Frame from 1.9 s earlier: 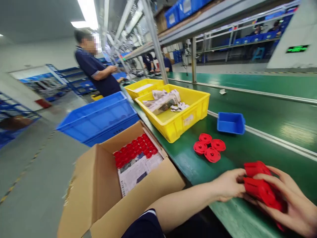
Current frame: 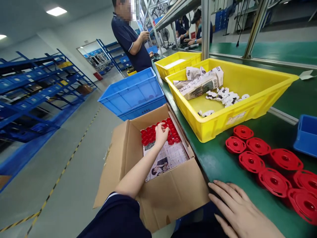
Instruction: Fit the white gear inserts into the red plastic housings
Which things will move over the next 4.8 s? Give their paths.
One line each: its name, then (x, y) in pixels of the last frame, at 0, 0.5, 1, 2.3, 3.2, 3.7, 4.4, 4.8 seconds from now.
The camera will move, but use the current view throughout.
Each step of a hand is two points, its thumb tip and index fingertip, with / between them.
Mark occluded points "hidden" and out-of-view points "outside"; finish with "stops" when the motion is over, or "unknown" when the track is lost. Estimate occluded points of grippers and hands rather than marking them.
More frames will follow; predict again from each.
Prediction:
bunch of red plastic housings: (248, 148) (248, 148) (248, 148) (248, 148) (245, 146) (245, 144) (252, 142) (253, 144)
bunch of red plastic housings: (292, 182) (292, 182) (292, 182) (292, 182) (292, 182) (290, 180) (281, 184) (275, 186)
bunch of red plastic housings: (172, 137) (173, 138) (172, 140) outside outside outside outside outside
left hand: (168, 127)/(167, 124) (177, 136)/(174, 135) (177, 136)/(174, 135) outside (250, 185)/(257, 155) (262, 177)/(266, 143) (270, 180)/(274, 160) (270, 168)/(272, 146)
right hand: (218, 211)/(209, 195) (217, 199)/(210, 193) (219, 200)/(210, 195) outside outside outside outside (293, 219)/(300, 183)

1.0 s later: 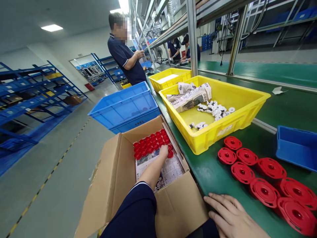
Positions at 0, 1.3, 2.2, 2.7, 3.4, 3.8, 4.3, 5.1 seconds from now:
small blue plastic bin: (297, 147) (297, 147) (297, 147) (297, 147) (297, 147) (297, 147) (303, 150) (312, 153)
bunch of red plastic housings: (238, 157) (238, 157) (237, 156) (237, 153) (244, 152) (245, 154) (258, 159) (251, 154)
bunch of red plastic housings: (282, 192) (282, 192) (282, 192) (278, 188) (269, 192) (264, 195) (265, 196) (255, 175)
bunch of red plastic housings: (167, 151) outside outside (316, 204) (307, 202) (305, 202) (302, 202) (309, 198)
left hand: (172, 148)/(169, 147) outside (245, 197)/(247, 165) (255, 187)/(254, 153) (262, 190)/(262, 168) (261, 177)/(260, 155) (271, 214)/(277, 173) outside/(313, 232)
right hand: (217, 217)/(208, 213) outside outside outside/(311, 185) (311, 215)/(301, 181) (287, 231)/(287, 191) (298, 222)/(295, 189) outside/(311, 167)

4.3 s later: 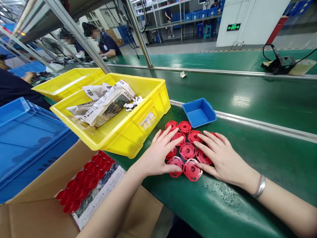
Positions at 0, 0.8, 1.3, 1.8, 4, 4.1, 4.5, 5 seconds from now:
bunch of red plastic housings: (184, 159) (178, 147) (179, 157) stops
bunch of red plastic housings: (204, 147) (205, 142) (200, 138) stops
bunch of red plastic housings: hidden hidden (2, 234) (60, 203) hidden outside (262, 211) (263, 186)
left hand: (184, 172)/(184, 138) (201, 186)/(206, 163) (147, 192)/(146, 170) (67, 192)/(61, 196) unknown
right hand: (197, 164)/(194, 143) (204, 127)/(197, 124) unknown

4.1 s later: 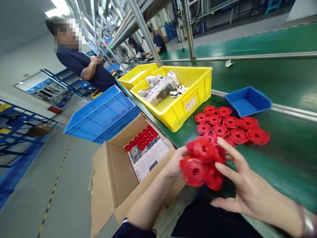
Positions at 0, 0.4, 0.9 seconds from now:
bunch of red plastic housings: (203, 162) (308, 180) outside
left hand: (202, 155)/(199, 147) (301, 186)/(291, 167) (275, 179)/(268, 165)
right hand: (216, 193)/(215, 164) (283, 194)/(276, 168) (290, 185)/(278, 159)

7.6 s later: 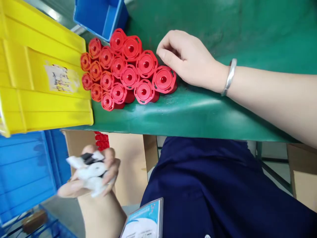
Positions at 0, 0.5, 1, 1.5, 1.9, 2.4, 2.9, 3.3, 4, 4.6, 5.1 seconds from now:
handful of white gear inserts: (90, 172) (140, 156) (139, 156) (109, 141) (134, 126) (137, 128) (141, 129) (146, 124) (125, 130) (143, 126) (145, 123)
white gear insert with black shaft: hidden hidden hidden hidden (126, 102) (132, 104) (123, 65) (130, 61) (139, 82) (138, 95) (129, 90)
left hand: (90, 179)/(100, 150) (145, 157)/(145, 149) (140, 159)/(144, 149) (105, 147)/(123, 107) (134, 123)/(149, 97) (134, 129)/(154, 99) (137, 131)/(157, 99) (142, 126)/(161, 98) (128, 127)/(139, 103) (150, 125)/(147, 91) (149, 124)/(157, 110)
right hand: (162, 48)/(165, 58) (168, 54)/(170, 65) (157, 54)/(164, 59) (143, 77)/(124, 61) (137, 109)/(86, 106) (144, 111)/(119, 110) (120, 50)/(117, 64) (128, 66)/(129, 60) (141, 100)/(141, 78) (143, 105)/(133, 94) (137, 98)/(125, 81)

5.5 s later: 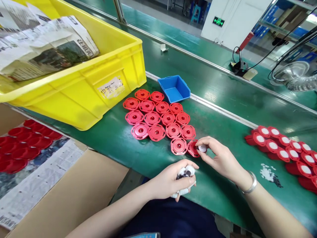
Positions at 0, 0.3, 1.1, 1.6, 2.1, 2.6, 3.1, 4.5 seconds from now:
red plastic housing: (195, 148) (195, 148) (195, 148) (195, 148) (195, 148) (196, 148) (196, 149) (222, 138)
white gear insert with black shaft: (202, 148) (200, 148) (196, 148) (196, 148) (214, 139) (210, 149) (205, 157) hidden
left hand: (199, 181)/(198, 172) (195, 182)/(196, 169) (193, 180)/(194, 171) (193, 178)/(195, 171) (194, 175)/(195, 170) stops
right hand: (200, 151)/(197, 147) (198, 151)/(194, 147) (195, 157)/(195, 146) (197, 153)/(195, 143) (216, 139)/(214, 136) (198, 157)/(199, 142) (192, 158)/(196, 142) (226, 135)/(214, 136)

